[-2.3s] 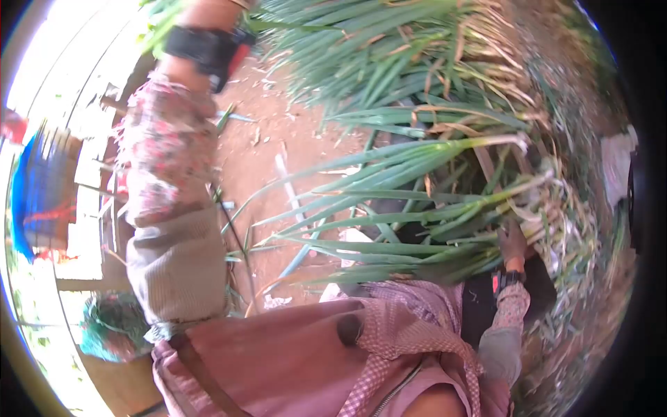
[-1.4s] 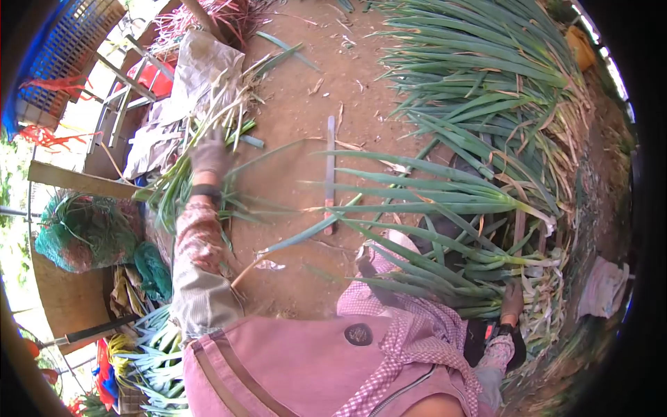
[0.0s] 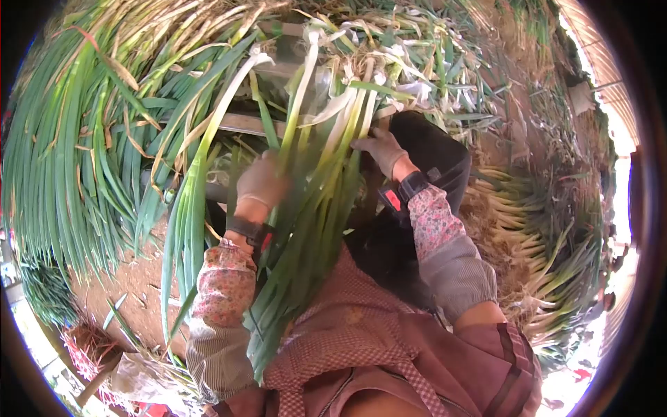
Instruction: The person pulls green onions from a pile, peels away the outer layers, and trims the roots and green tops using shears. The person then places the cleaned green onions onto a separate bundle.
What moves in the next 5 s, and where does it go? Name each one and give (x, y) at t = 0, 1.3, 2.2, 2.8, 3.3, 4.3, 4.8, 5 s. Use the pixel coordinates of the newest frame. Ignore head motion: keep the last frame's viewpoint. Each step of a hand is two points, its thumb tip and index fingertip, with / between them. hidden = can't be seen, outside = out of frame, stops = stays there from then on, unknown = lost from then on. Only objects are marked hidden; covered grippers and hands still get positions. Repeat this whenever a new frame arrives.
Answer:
bunch of white-stemmed green onions: (325, 172) (395, 180) (315, 162) (274, 156) (270, 166) (222, 199) (199, 246) (207, 244)
left hand: (290, 174)/(273, 156) (327, 188)/(324, 180) (288, 178)/(286, 162) (267, 153)/(255, 138) (285, 219)/(257, 145) (257, 235)/(232, 181) (209, 275)/(192, 252) (212, 270)/(198, 248)
right hand: (355, 142)/(357, 136) (438, 129)/(417, 106) (305, 121)/(299, 123) (274, 120)/(267, 128) (292, 90)/(272, 96) (378, 47)/(381, 46) (389, 46)/(399, 39) (231, 168)/(225, 135)

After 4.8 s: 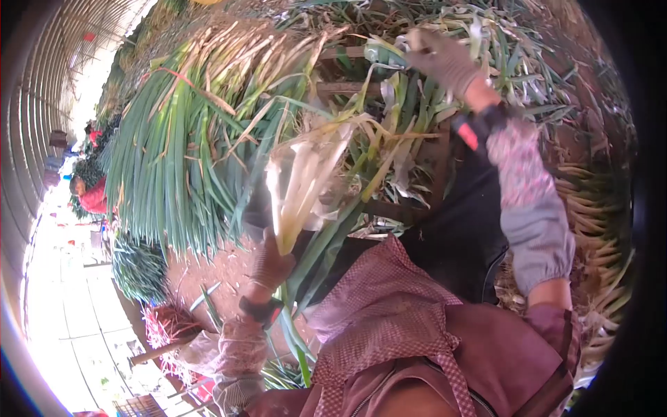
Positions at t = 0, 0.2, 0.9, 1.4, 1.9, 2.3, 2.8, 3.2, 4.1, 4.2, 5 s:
bunch of white-stemmed green onions: (287, 235) (292, 233) (292, 239) (274, 234) (275, 236) (279, 238) (282, 238) (279, 235) (275, 247) (277, 242) (290, 238)
left hand: (286, 250)/(276, 232) (291, 248)/(282, 230) (293, 251)/(282, 234) (291, 251)/(283, 230) (287, 252)/(279, 232) (290, 254)/(282, 235) (298, 249)/(279, 227) (291, 253)/(287, 240) (287, 262)/(283, 252) (289, 254)/(284, 241) (300, 249)/(287, 233)
right hand: (402, 56)/(416, 45) (300, 165)/(297, 143) (312, 99)/(308, 92) (290, 200)/(301, 201) (300, 184)/(310, 181) (339, 122)/(341, 115) (316, 156)/(312, 155) (357, 75)/(365, 68) (376, 45)/(391, 43) (371, 57)/(381, 35) (308, 146)/(318, 131)

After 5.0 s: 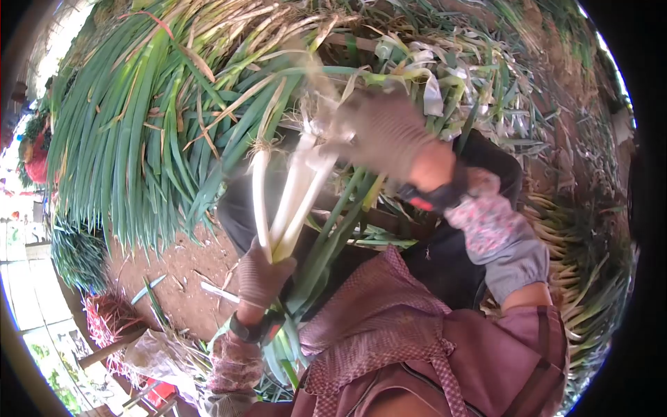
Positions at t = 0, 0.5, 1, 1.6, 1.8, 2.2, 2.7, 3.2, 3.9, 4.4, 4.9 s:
bunch of white-stemmed green onions: (278, 245) (281, 245) (263, 239) (287, 286) (312, 249) (310, 235) (300, 182) (440, 146) (461, 185) hidden (563, 378)
left hand: (291, 260)/(273, 239) (291, 259)/(269, 240) (283, 260)/(272, 241) (287, 266)/(277, 244) (326, 257)/(286, 222) (323, 245)/(297, 213) (347, 207)/(359, 142) (391, 220)/(381, 195) (423, 155)/(431, 141) (602, 240)/(612, 183) (393, 181)/(392, 167)
right hand: (339, 139)/(352, 123) (343, 97)/(349, 83) (395, 93)/(392, 81) (311, 224)/(298, 196) (334, 215)/(324, 195) (466, 76)/(466, 52) (447, 163)/(432, 121) (520, 209)/(532, 189) (511, 226)/(519, 209) unknown

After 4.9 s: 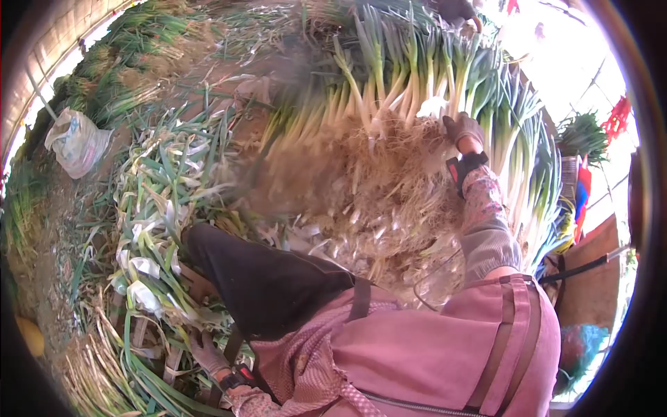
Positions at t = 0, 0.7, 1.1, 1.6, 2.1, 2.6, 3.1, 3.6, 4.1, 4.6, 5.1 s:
bunch of white-stemmed green onions: (444, 89) (382, 72) (382, 72) (382, 72) (382, 72) (382, 72) hidden hidden hidden hidden hidden
single peeled green onion: (356, 94) (356, 94) (342, 83) (331, 91) (394, 30) (386, 69) hidden hidden hidden hidden hidden
clump of onion peels and leaves: (154, 287) (154, 287) (154, 287) (154, 287) (154, 287) (154, 287) (161, 294) (157, 296) (148, 274) (70, 189) hidden
bunch of unpeeled green onions: hidden hidden hidden hidden hidden hidden hidden (133, 379) (133, 379) (136, 385) (151, 376)
left hand: (202, 332)/(195, 326) (213, 334)/(205, 329) (215, 335)/(208, 331) (218, 337)/(210, 333) (219, 338)/(210, 333) (220, 337)/(212, 333) (215, 334)/(202, 332) (170, 333)/(156, 340) (169, 302)/(161, 299) (164, 379)/(145, 391) (181, 385)/(173, 390)
right hand: (448, 121)/(464, 114) (377, 179)/(374, 170) (344, 108)/(348, 102) (338, 106)/(340, 102) (388, 48)/(397, 32) (383, 86)/(396, 77) (359, 87)/(363, 74) (167, 289)/(171, 282) (152, 297)/(164, 299) (112, 252)/(112, 247) (170, 337)/(170, 328)

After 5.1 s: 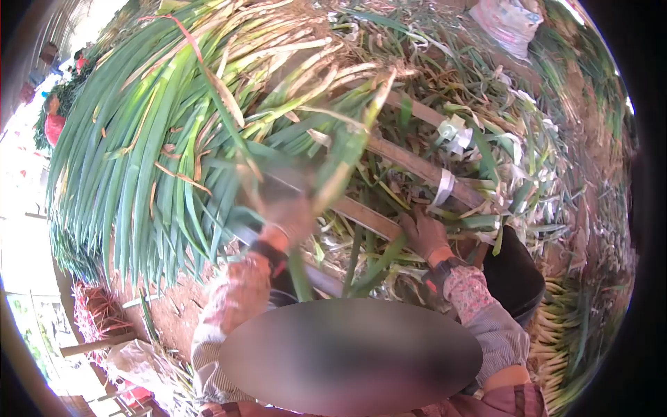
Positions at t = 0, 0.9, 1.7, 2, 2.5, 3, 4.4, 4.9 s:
bunch of unpeeled green onions: (328, 172) (332, 151) (344, 193) (347, 202) (349, 212) (365, 254) (376, 267) (363, 269)
left hand: (319, 221)/(303, 197) (303, 165)/(285, 156) (310, 157)/(282, 144) (323, 188)/(306, 177) (330, 217)/(329, 200) (312, 279)/(309, 271) (403, 329)/(411, 307) (424, 346)/(414, 337)
right hand: (402, 222)/(407, 214) (406, 223)/(411, 222) (410, 229)/(413, 224) (414, 223)/(415, 216) (367, 230)/(354, 232) (441, 280)/(433, 273) (501, 344)/(506, 336) (448, 398)/(459, 388)

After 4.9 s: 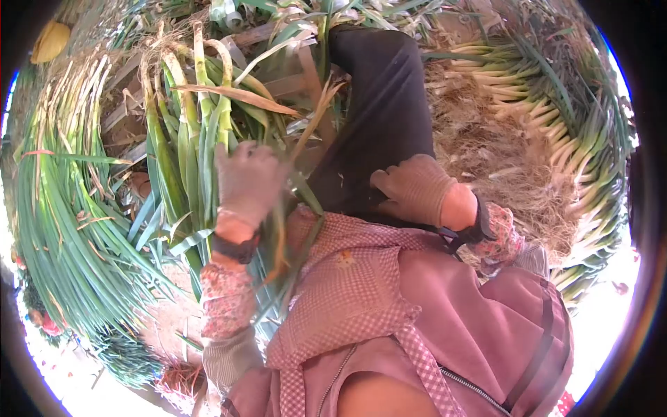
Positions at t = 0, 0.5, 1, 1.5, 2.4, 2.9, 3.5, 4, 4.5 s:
metal shears: hidden hidden hidden hidden hidden hidden (444, 74) (256, 152) (281, 89)
left hand: (287, 169)/(274, 169) (277, 178)/(268, 175) (278, 177)/(270, 170) (277, 176)/(268, 166) (283, 177)/(274, 169) (281, 177)/(272, 174) (306, 168)/(290, 143) (277, 154)/(273, 135) (282, 118)/(265, 108)
right hand: (383, 205)/(389, 186) (468, 182)/(471, 172) (472, 200)/(467, 193) (424, 235)/(421, 229) (379, 173)/(384, 168) (377, 168)/(384, 165) (449, 138)/(434, 113) (321, 202)/(318, 126) (304, 148)/(297, 106)

